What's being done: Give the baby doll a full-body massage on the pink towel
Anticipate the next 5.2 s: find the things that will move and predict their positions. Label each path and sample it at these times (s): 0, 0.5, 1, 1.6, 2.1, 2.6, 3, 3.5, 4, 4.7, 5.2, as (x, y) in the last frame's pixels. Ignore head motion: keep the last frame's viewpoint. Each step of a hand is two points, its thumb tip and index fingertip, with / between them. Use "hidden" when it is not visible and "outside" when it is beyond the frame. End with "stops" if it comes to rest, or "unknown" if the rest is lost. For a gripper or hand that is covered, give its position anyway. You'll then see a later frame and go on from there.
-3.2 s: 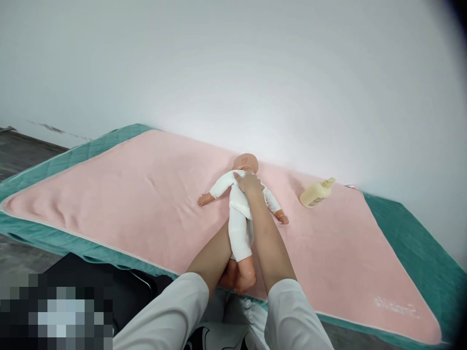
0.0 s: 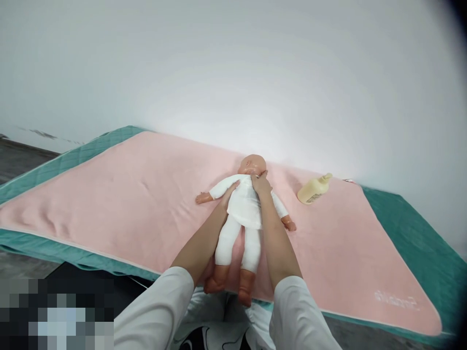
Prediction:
right hand: (253, 171)/(267, 170) (237, 187)/(249, 177) (243, 189)/(253, 179) (262, 189)/(261, 181) (255, 226)/(249, 218) (255, 221)/(248, 216) (253, 210)/(247, 203) (253, 210)/(248, 205) (255, 199)/(249, 193) (253, 200)/(248, 195) (251, 197)/(249, 188)

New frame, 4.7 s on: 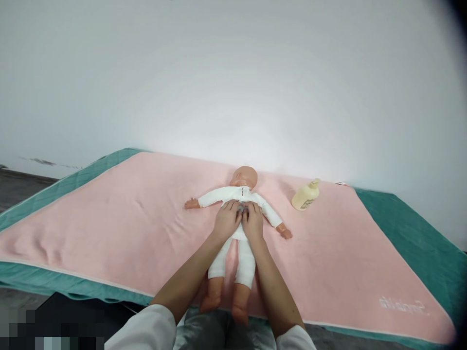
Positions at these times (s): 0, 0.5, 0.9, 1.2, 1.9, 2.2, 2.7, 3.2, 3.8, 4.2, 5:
left hand: (239, 211)/(244, 205) (239, 210)/(242, 198) (239, 209)/(241, 199) (241, 205)/(243, 196) (242, 204)/(244, 196) (242, 203)/(244, 193) (242, 203)/(245, 194) (241, 203)/(245, 193) (242, 204)/(245, 194) (238, 238)/(243, 222) (237, 245)/(239, 230)
right hand: (247, 211)/(242, 206) (245, 208)/(243, 199) (245, 208)/(243, 200) (246, 205)/(245, 196) (246, 203)/(244, 196) (248, 203)/(245, 193) (247, 203)/(244, 194) (247, 203)/(244, 192) (248, 204)/(246, 192) (248, 237)/(244, 221) (245, 244)/(241, 230)

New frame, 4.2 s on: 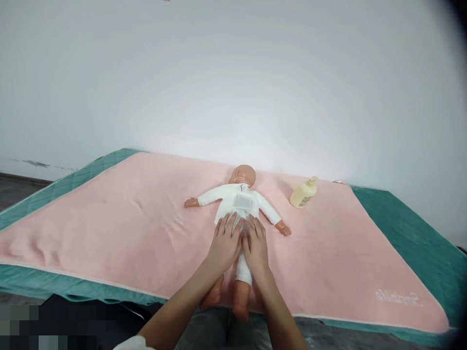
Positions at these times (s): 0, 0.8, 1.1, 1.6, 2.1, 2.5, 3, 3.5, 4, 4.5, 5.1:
left hand: (238, 236)/(242, 220) (236, 243)/(238, 228) (234, 241)/(236, 225) (235, 233)/(237, 220) (235, 224)/(236, 218) (235, 218)/(239, 213) (236, 217)/(238, 214) (235, 208)/(238, 207) (236, 210)/(240, 203) (238, 203)/(242, 194) (239, 203)/(242, 198)
right hand: (248, 234)/(243, 219) (245, 242)/(240, 228) (246, 241)/(240, 228) (243, 233)/(239, 222) (242, 230)/(236, 220) (243, 221)/(237, 212) (242, 219)/(237, 214) (245, 213)/(241, 205) (243, 213)/(240, 202) (245, 205)/(243, 196) (244, 203)/(240, 199)

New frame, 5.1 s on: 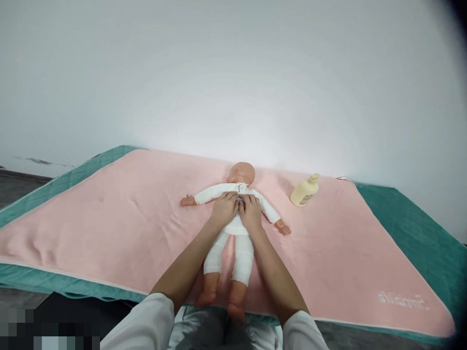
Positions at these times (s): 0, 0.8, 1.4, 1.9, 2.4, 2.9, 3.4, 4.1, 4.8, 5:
left hand: (237, 201)/(241, 196) (237, 201)/(239, 192) (237, 200)/(240, 191) (240, 197)/(243, 190) (240, 197)/(244, 190) (230, 233)/(236, 223) (232, 240)/(236, 229) (234, 232)/(239, 223) stops
right hand: (242, 201)/(239, 197) (240, 200)/(241, 191) (242, 199)/(242, 190) (242, 195)/(241, 190) (242, 197)/(242, 190) (250, 232)/(249, 219) (243, 239)/(238, 227) (244, 229)/(238, 221) stops

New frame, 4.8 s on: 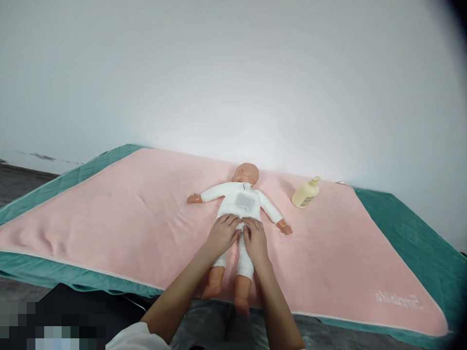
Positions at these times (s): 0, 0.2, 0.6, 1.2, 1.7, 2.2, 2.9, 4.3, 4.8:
left hand: (238, 230)/(243, 222) (237, 229)/(243, 218) (239, 223)/(244, 214) (239, 217)/(245, 209) (239, 212)/(245, 205) (238, 208)/(245, 202) (242, 202)/(244, 200) (238, 199)/(244, 191) (241, 196)/(245, 192)
right hand: (246, 227)/(241, 220) (247, 227)/(240, 220) (246, 221)/(241, 214) (248, 218)/(242, 211) (246, 212)/(241, 205) (247, 210)/(242, 201) (244, 200)/(242, 196) (246, 200)/(245, 192) (245, 196)/(243, 190)

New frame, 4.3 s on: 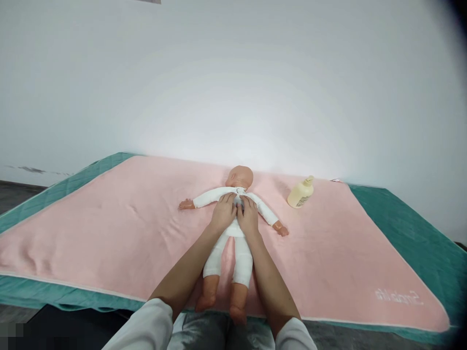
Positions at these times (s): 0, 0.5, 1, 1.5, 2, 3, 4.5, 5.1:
left hand: (232, 204)/(238, 195) (235, 200)/(239, 195) (235, 201)/(239, 196) (232, 205)/(236, 202) (227, 234)/(233, 229) (230, 225)/(232, 223) (234, 217)/(236, 209) (233, 216)/(237, 205)
right hand: (240, 203)/(239, 196) (240, 200)/(238, 194) (240, 202)/(238, 194) (247, 206)/(249, 196) (244, 238)/(239, 228) (240, 227)/(236, 222) (244, 218)/(236, 212) (243, 217)/(237, 206)

